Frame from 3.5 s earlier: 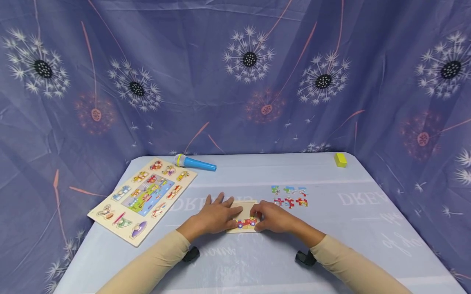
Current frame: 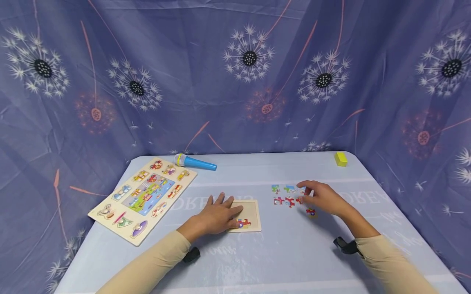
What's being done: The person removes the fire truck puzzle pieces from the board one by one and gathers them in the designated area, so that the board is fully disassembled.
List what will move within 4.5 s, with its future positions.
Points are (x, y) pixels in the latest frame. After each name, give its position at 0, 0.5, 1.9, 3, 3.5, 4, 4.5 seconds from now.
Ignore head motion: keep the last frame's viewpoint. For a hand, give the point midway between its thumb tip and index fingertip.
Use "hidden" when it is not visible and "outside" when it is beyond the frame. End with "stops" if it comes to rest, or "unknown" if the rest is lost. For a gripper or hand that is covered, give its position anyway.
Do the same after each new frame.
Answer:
right hand: (300, 194) (252, 212) (244, 230) (245, 228) stops

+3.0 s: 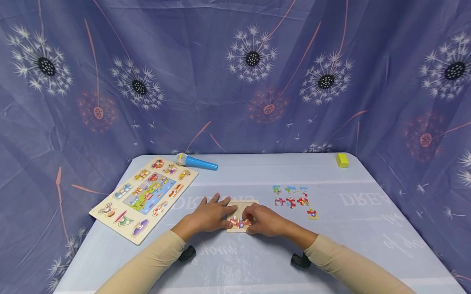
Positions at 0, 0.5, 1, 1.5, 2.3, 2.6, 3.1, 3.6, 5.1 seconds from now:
fire truck middle puzzle piece, red with wheel: (244, 223) (243, 224) (243, 223) (245, 223) (297, 217) stops
right hand: (246, 229) (246, 228) (246, 229) (247, 227) (299, 220) (301, 216) (299, 210) (270, 208) (239, 228)

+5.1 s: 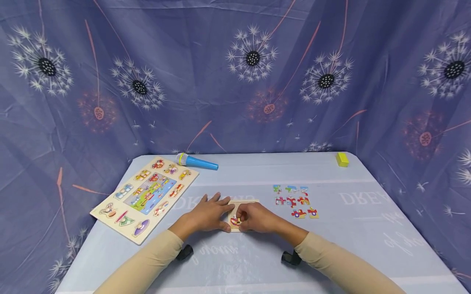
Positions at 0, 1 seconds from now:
fire truck rear puzzle piece, red and cream: (235, 221) (247, 221)
right hand: (240, 227) (252, 224)

